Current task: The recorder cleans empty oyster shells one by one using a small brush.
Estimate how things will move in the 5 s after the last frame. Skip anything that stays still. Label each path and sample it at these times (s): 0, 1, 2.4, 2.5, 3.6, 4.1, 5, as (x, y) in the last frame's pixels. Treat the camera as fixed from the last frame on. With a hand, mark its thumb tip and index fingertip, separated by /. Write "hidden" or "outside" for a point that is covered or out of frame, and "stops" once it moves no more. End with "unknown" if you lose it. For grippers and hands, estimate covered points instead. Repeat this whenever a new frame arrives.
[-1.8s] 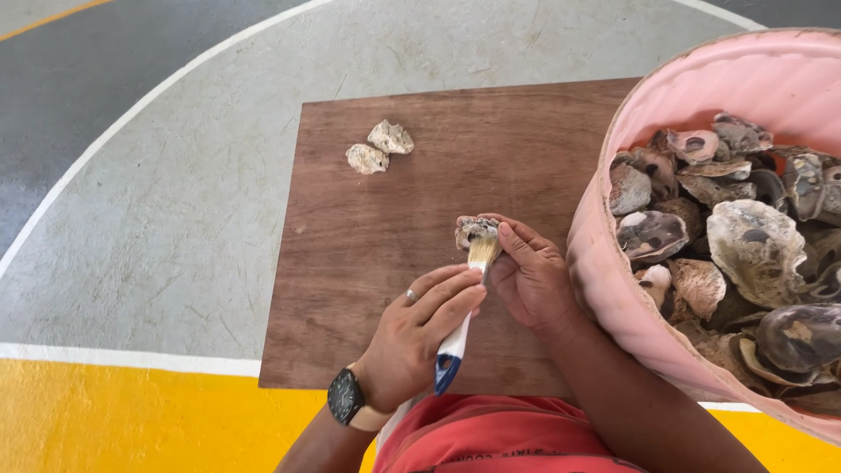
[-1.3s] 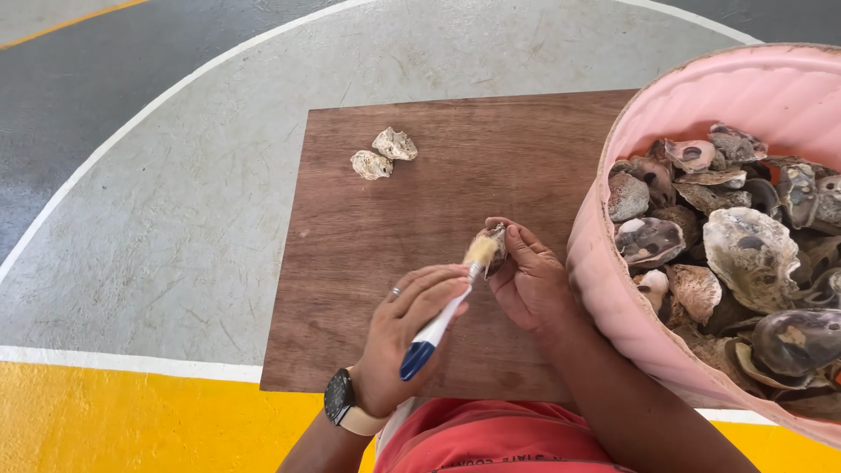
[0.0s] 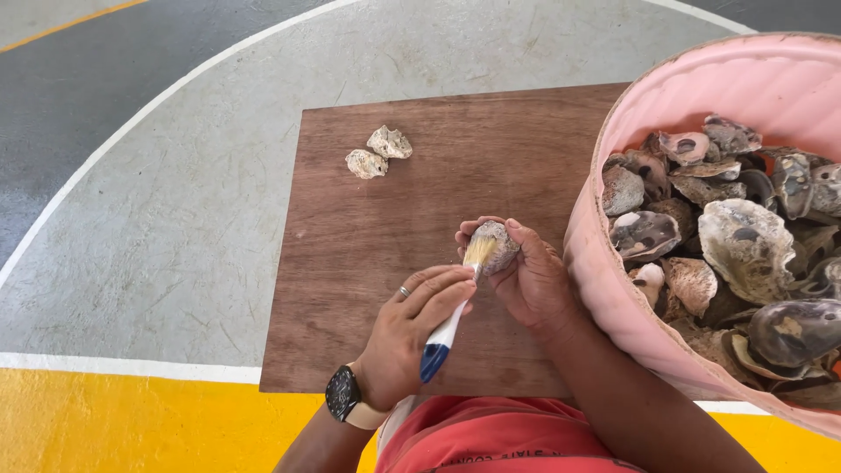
small brush with white and blue handle: (455, 310) (442, 338) (469, 323) (466, 327) (466, 326) (391, 306) (409, 324)
small round oyster shell: (494, 247) (492, 249) (497, 244) (493, 245) (493, 246) (433, 201) (405, 170)
left hand: (462, 318)/(474, 284) (454, 336)/(466, 306) (471, 330)/(483, 302) (464, 338)/(480, 308) (477, 328)/(486, 307) (404, 305)/(405, 283) (425, 320)/(427, 298)
right hand: (513, 223)/(479, 224) (514, 222)/(484, 228) (520, 221)/(488, 218) (520, 221)/(490, 217) (518, 223)/(488, 223) (413, 201)/(430, 186) outside/(619, 419)

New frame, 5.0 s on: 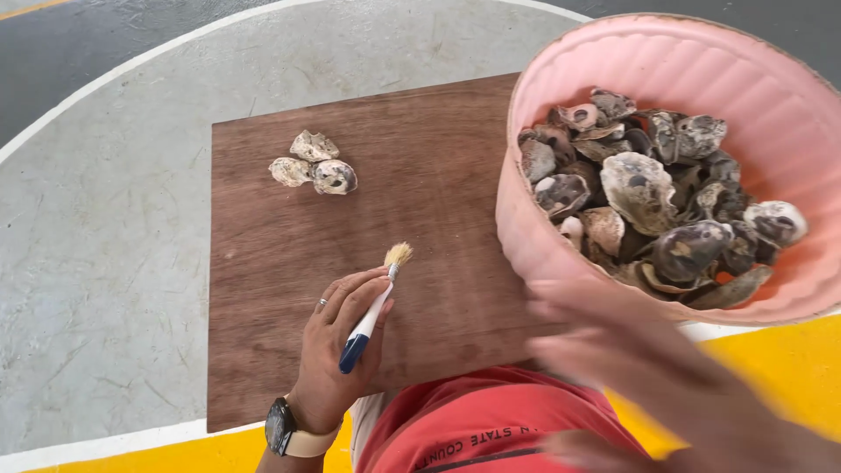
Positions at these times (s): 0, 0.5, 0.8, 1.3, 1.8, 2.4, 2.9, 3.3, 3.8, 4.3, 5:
small brush with white and blue handle: (373, 309) (391, 316) (376, 309) (334, 295) (383, 269) (408, 283) (410, 281) (412, 281) (425, 279) (423, 295) (425, 285)
large whitish oyster shell: (639, 191) (614, 202) (684, 189) (413, 270) (422, 230) (430, 230) (435, 225) (439, 229) (436, 233) stops
left hand: (387, 304)/(386, 283) (405, 304)/(405, 284) (395, 298)/(392, 280) (353, 285)/(345, 271) (398, 260)/(394, 243) (425, 277)/(427, 256) (425, 278)/(425, 255) (423, 285)/(428, 255) (428, 289)/(435, 257) (428, 299)/(432, 267) (429, 291)/(429, 258)
right hand: (557, 419)/(550, 329) (618, 191)/(604, 143) (734, 209)/(728, 183) (436, 279)/(414, 255) (444, 224)/(436, 216) (435, 238)/(438, 209) (447, 232)/(443, 205) (459, 224)/(442, 205) (457, 225)/(439, 210) stops

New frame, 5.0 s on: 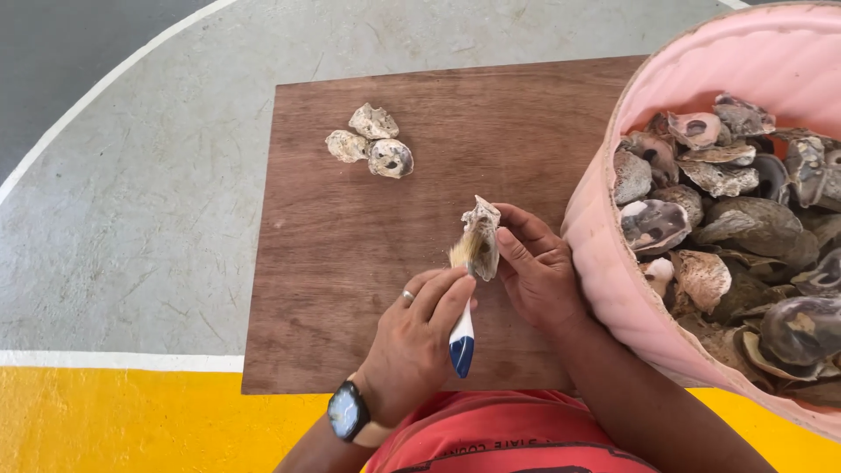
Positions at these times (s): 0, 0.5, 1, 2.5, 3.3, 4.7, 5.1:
small brush with white and blue handle: (463, 309) (466, 318) (461, 306) (446, 318) (440, 318) (434, 336) (437, 339)
left hand: (466, 315)/(472, 278) (471, 320)/(478, 278) (464, 310)/(476, 276) (458, 321)/(467, 288) (457, 315)/(465, 288) (449, 334)/(456, 306) (452, 337)/(460, 311)

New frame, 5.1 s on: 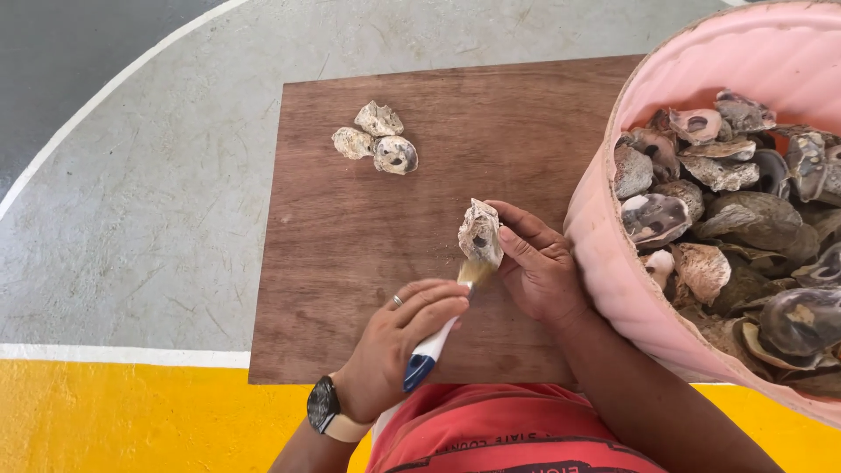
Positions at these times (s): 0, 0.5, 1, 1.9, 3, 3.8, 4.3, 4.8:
small brush with white and blue handle: (443, 327) (446, 318) (459, 316) (469, 302) (469, 316) (441, 308) (457, 316) (445, 329)
left hand: (457, 326)/(466, 299) (461, 318)/(469, 291) (461, 322)/(477, 292) (463, 311)/(476, 274) (461, 333)/(478, 295) (458, 306)/(468, 280) (462, 324)/(473, 296) (463, 326)/(469, 301)
right hand: (506, 230)/(491, 204) (507, 230)/(489, 205) (511, 229)/(493, 206) (506, 233)/(497, 208) (509, 230)/(496, 206) (515, 220)/(494, 208) stops

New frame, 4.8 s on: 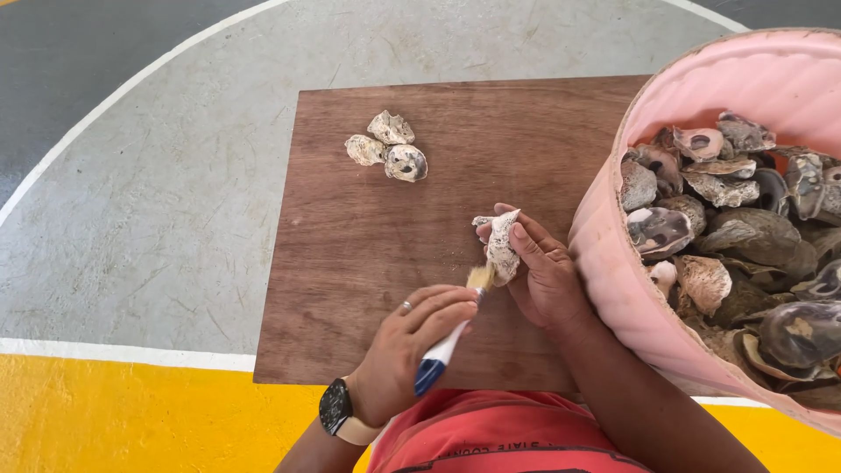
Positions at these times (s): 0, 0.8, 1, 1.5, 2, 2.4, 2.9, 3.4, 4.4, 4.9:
small brush with white and blue handle: (451, 334) (452, 335) (468, 339) (455, 307) (443, 310) (446, 310) (439, 322) (436, 331) (479, 340) (461, 334)
left hand: (468, 331)/(475, 307) (454, 340)/(471, 311) (469, 341)/(484, 313) (462, 320)/(474, 290) (451, 319)/(461, 291) (451, 320)/(462, 290) (450, 319)/(460, 291) (450, 329)/(458, 303) (469, 345)/(488, 315) (453, 345)/(469, 310)
right hand: (519, 228)/(497, 212) (521, 228)/(495, 210) (521, 228)/(494, 211) (521, 232)/(484, 226) (518, 235)/(495, 219) (516, 238)/(494, 221) (513, 245)/(499, 224) (526, 229)/(509, 209) stops

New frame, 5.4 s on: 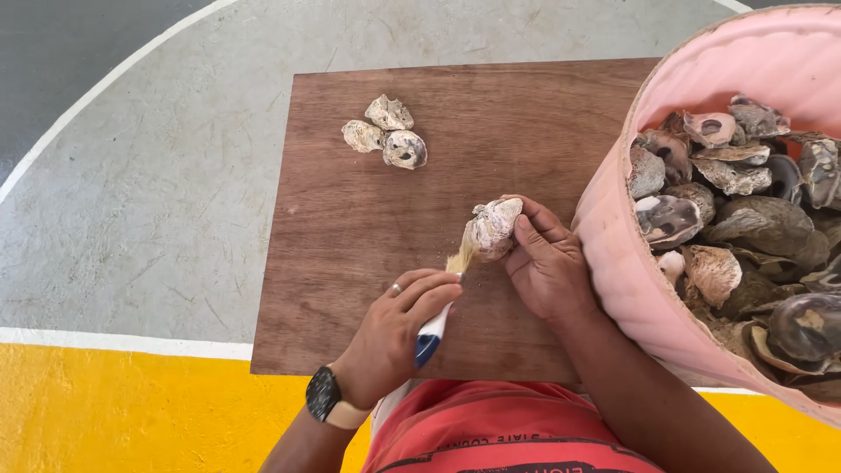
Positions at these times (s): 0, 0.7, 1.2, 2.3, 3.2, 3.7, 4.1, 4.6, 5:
small brush with white and blue handle: (442, 306) (439, 304) (438, 303) (465, 325) (465, 333) (433, 327) (427, 324) (380, 328) (371, 331)
large whitish oyster shell: (493, 227) (491, 235) (493, 233) (484, 234) (480, 238) (477, 227) (474, 224) (427, 144) (431, 128)
left hand: (444, 319)/(458, 288) (449, 303)/(457, 274) (437, 319)/(450, 284) (463, 327)/(478, 297) (457, 343)/(475, 309) (431, 337)/(443, 306) (429, 333)/(438, 300) (395, 320)/(392, 298) (387, 322)/(381, 301)
right hand: (523, 219)/(509, 198) (519, 224)/(500, 205) (524, 225)/(503, 206) (513, 225)/(507, 209) (502, 222)/(499, 210) (503, 209)/(497, 198) (503, 203)/(495, 192) (422, 145)/(422, 135) (443, 137)/(444, 117)

